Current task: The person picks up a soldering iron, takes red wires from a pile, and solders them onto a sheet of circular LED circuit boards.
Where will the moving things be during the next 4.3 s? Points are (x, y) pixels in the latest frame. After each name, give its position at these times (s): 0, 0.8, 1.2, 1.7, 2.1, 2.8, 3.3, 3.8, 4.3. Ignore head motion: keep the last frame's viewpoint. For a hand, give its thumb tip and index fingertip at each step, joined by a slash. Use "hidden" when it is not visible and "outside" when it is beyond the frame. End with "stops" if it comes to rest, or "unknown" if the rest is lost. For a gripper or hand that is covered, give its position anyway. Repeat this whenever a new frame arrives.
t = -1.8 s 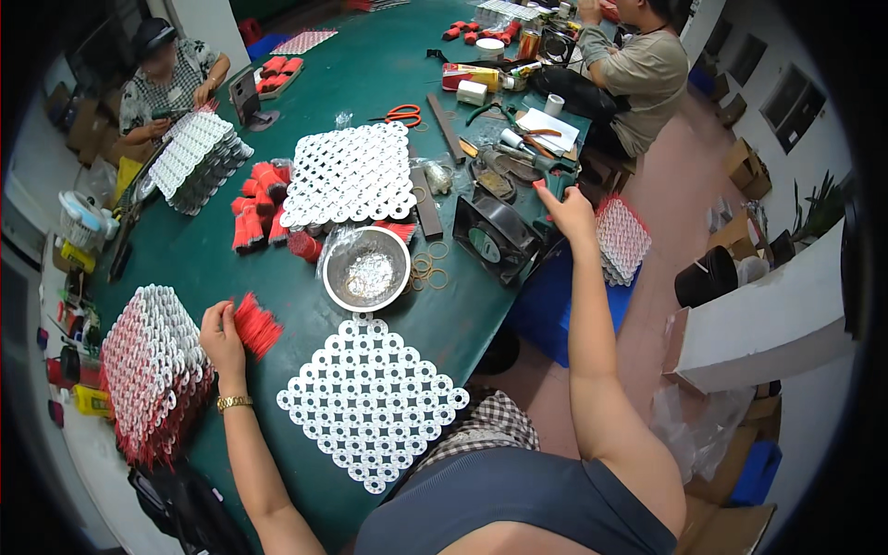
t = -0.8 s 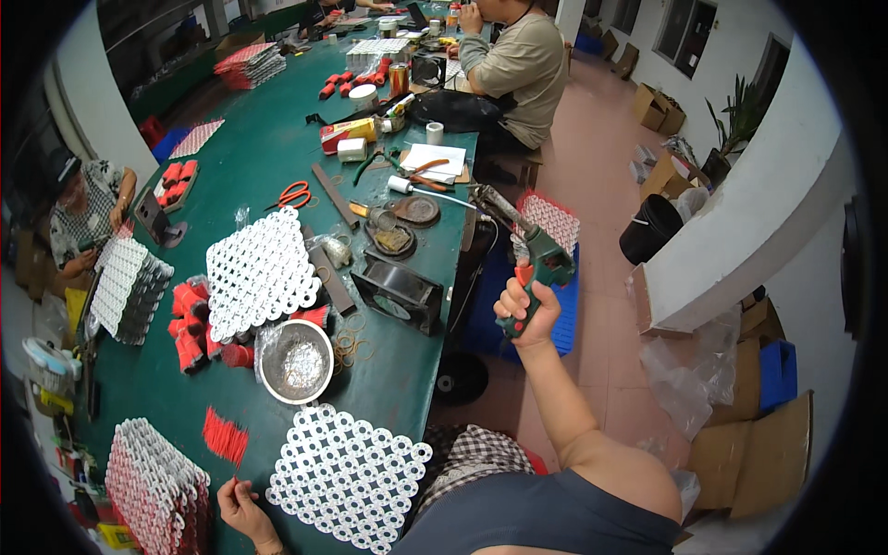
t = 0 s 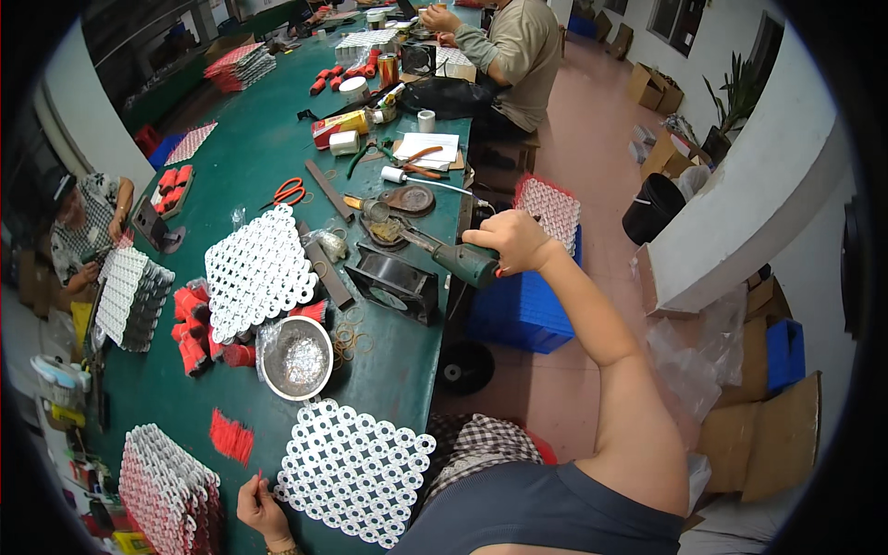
green soldering gun: (461, 258) (479, 228) (490, 225) (408, 322) (351, 457) (337, 484) (340, 478) (346, 479) (355, 470)
small bunch of red wires: (259, 476) (250, 478) (243, 478) (276, 484) (276, 485) (282, 494) stops
left hand: (259, 481)/(257, 478) (250, 484)/(248, 480) (244, 485)/(241, 479) (271, 487)/(271, 486) (277, 492)/(278, 492) (282, 498)/(283, 505) stops
right hand: (490, 261)/(469, 240) (477, 246)/(468, 244) (482, 260)/(478, 246) (473, 352)/(431, 341) (395, 483)/(368, 454) (376, 503)/(367, 488) (380, 495)/(372, 485) (384, 494)/(376, 485) (393, 494)/(385, 477)

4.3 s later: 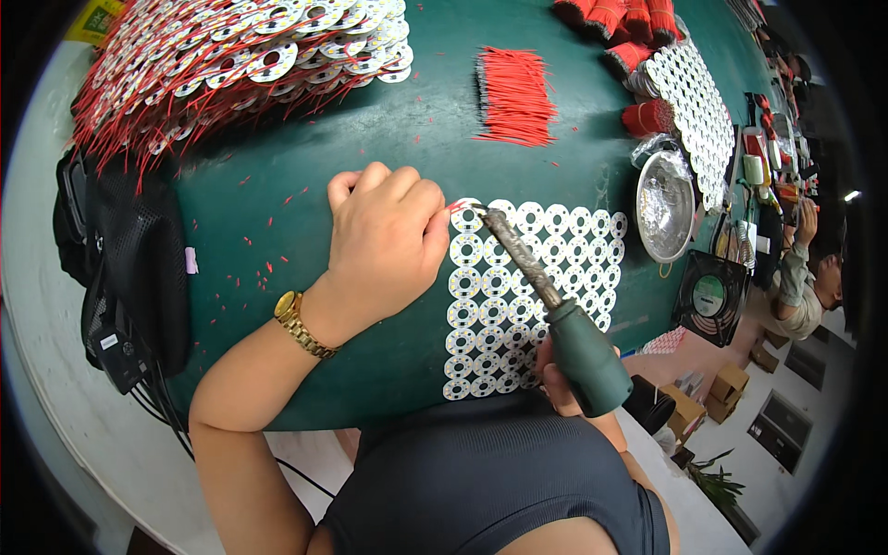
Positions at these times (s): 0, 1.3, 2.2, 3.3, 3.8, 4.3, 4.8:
green soldering gun: (572, 330) (612, 309) (561, 320) (591, 323) (570, 331) (560, 330) (560, 329)
small bunch of red wires: (454, 208) (457, 209) (452, 208) (457, 203) (457, 227) (438, 237) (439, 236)
left hand: (439, 211)/(431, 218) (443, 219)/(440, 216) (437, 210)/(426, 217) (446, 206)/(433, 213) (445, 230)/(436, 236) stops
right hand: (531, 367)/(543, 345) (577, 359)/(570, 307) (537, 360)/(538, 338) (542, 368)/(552, 337) (540, 369)/(550, 332) (538, 366)/(542, 356) (536, 366)/(539, 357)

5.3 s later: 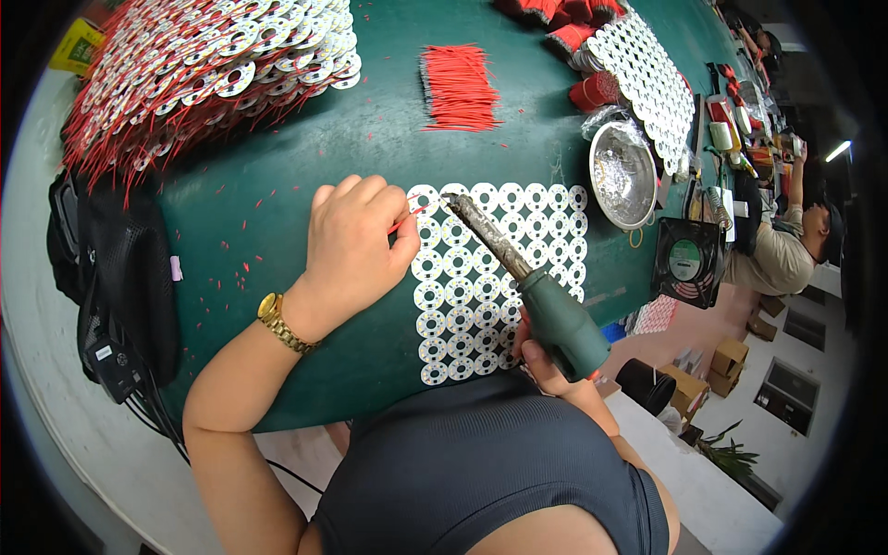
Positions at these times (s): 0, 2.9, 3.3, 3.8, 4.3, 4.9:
green soldering gun: (545, 298) (581, 289) (610, 277) (545, 314) (511, 306) (512, 312)
small bunch of red wires: (401, 223) (400, 206) (410, 217) (403, 212) stops
left hand: (402, 217)/(393, 225) (382, 207)/(366, 209) (409, 225)/(402, 219) (404, 219)/(389, 222) stops
right hand: (517, 350)/(518, 312) (558, 339)/(547, 300) (584, 322)/(577, 283) (518, 368)/(517, 326) (496, 358)/(503, 342) (500, 366)/(501, 338)

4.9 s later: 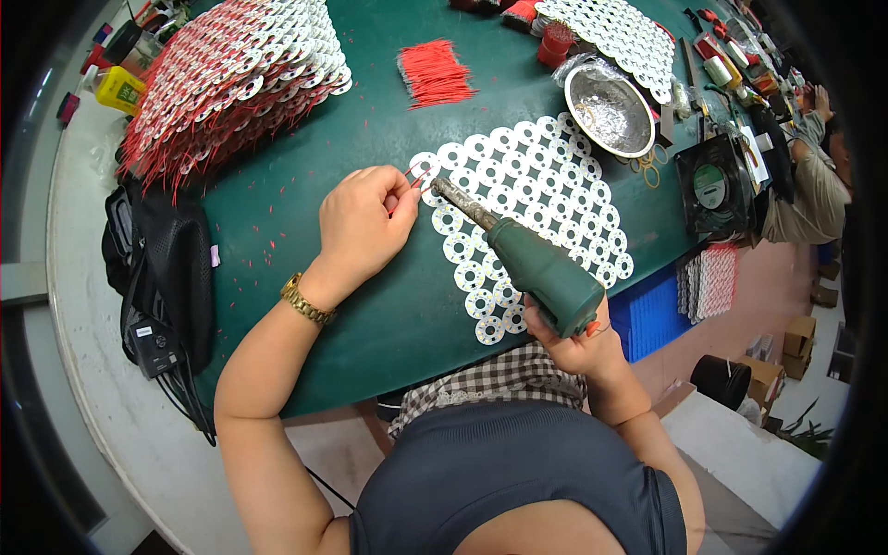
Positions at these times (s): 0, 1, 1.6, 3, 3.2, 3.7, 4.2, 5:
green soldering gun: (524, 257) (516, 264) (583, 270) (539, 268) (538, 272) (539, 269) (573, 301) (529, 299)
small bunch of red wires: (408, 191) (406, 191) (399, 202) (413, 208) (412, 206) (409, 207) (421, 207) (428, 221)
left hand: (412, 192)/(400, 200) (410, 192)/(397, 198) (397, 175)/(391, 175) (429, 197)/(418, 198) (429, 197)/(418, 199) (428, 197)/(419, 202) (422, 209)/(408, 214) (425, 223)/(406, 226)
right hand: (524, 320)/(519, 287) (521, 322)/(519, 313) (583, 332)/(549, 284) (533, 336)/(533, 318) (532, 340)/(533, 319) (534, 329)/(531, 317) (564, 373)/(548, 306) (525, 355)/(525, 336)

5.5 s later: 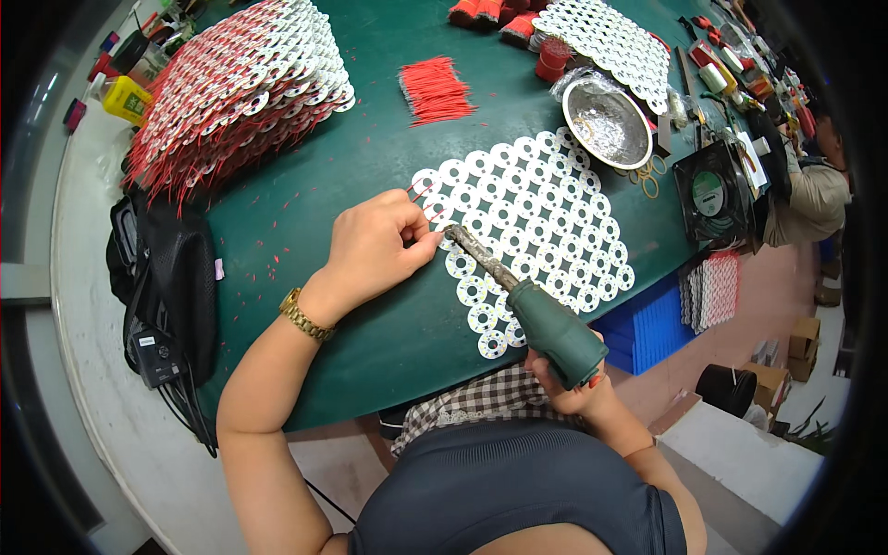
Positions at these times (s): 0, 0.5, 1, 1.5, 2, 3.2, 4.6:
green soldering gun: (537, 312) (589, 306) (586, 308) (636, 282) (638, 286) (557, 327) (571, 342)
small bunch of red wires: (433, 236) (435, 236) (413, 225) stops
small bunch of red wires: hidden hidden hidden (421, 105) (410, 125) (429, 246) (439, 267)
left hand: (433, 237)/(413, 241) (432, 237)/(414, 240) (432, 117)/(425, 101) (430, 118)/(429, 112) (407, 134)/(403, 120) (433, 250)/(423, 252) (428, 271)/(409, 291)
right hand: (530, 367)/(530, 353) (574, 359)/(552, 313) (563, 356)/(555, 314) (633, 327)/(604, 303) (646, 318)/(620, 308) (543, 364)/(537, 338) (555, 375)/(545, 343)

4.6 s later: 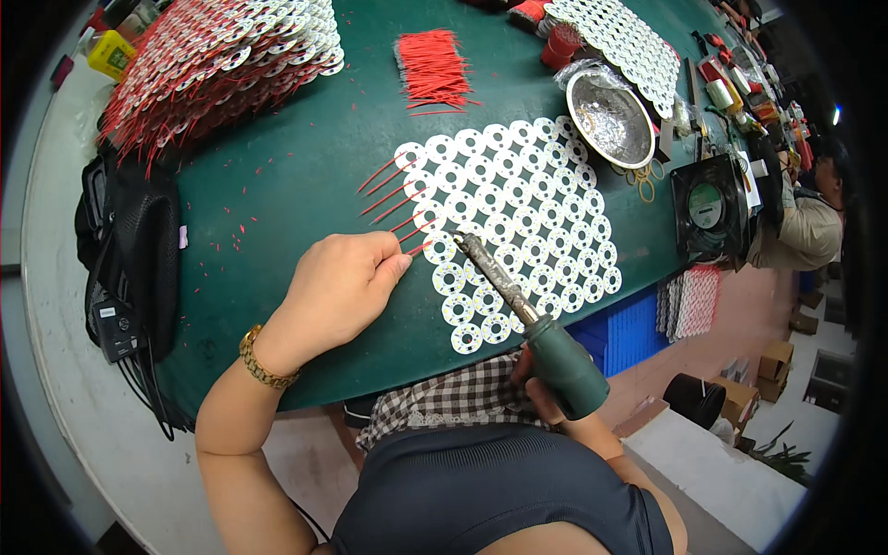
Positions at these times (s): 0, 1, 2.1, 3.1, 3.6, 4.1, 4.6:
small bunch of red wires: (415, 251) (414, 250) (438, 259) (419, 271) stops
small bunch of red wires: hidden hidden hidden hidden (417, 83) (376, 56) (398, 239)
left hand: (403, 255)/(381, 274) (401, 255)/(377, 275) (428, 269)/(403, 287) (427, 110)/(411, 109) (422, 108)/(421, 97) (369, 71)/(364, 62) (378, 251)/(373, 262)
right hand: (529, 376)/(522, 341) (520, 373)/(517, 368) (523, 389)/(520, 354) (533, 375)/(536, 341) (529, 374)/(531, 368) (533, 371)/(533, 359) (522, 357)/(523, 345)

